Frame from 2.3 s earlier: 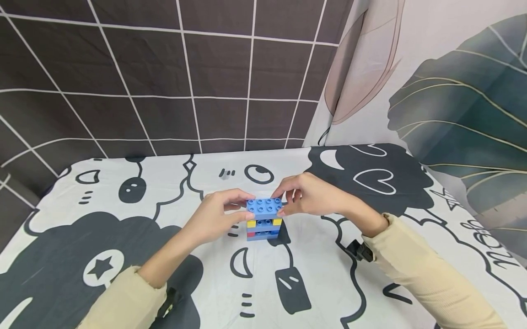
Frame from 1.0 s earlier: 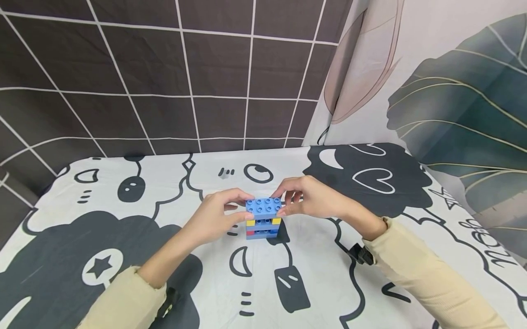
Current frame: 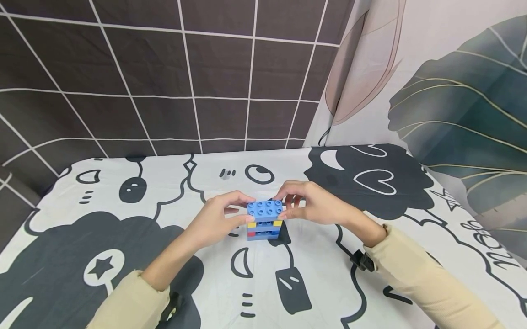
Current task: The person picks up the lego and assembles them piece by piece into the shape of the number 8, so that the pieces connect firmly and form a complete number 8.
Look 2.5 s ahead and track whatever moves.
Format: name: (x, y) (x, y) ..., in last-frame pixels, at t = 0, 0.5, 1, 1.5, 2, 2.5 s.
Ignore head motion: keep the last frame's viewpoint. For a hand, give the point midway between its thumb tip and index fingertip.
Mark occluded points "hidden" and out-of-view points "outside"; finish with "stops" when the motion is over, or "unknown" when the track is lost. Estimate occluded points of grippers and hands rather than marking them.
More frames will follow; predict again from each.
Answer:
blue 2x4 lego brick: (265, 210) (265, 210) (265, 207) (265, 210) (264, 206) (262, 192)
blue, yellow and red lego assembly: (264, 230) (264, 230) (264, 230) (264, 230) (264, 228) (265, 219)
left hand: (258, 211) (258, 212) (256, 209) (257, 211) (256, 208) (248, 190)
right hand: (281, 213) (280, 212) (280, 209) (280, 211) (280, 208) (282, 194)

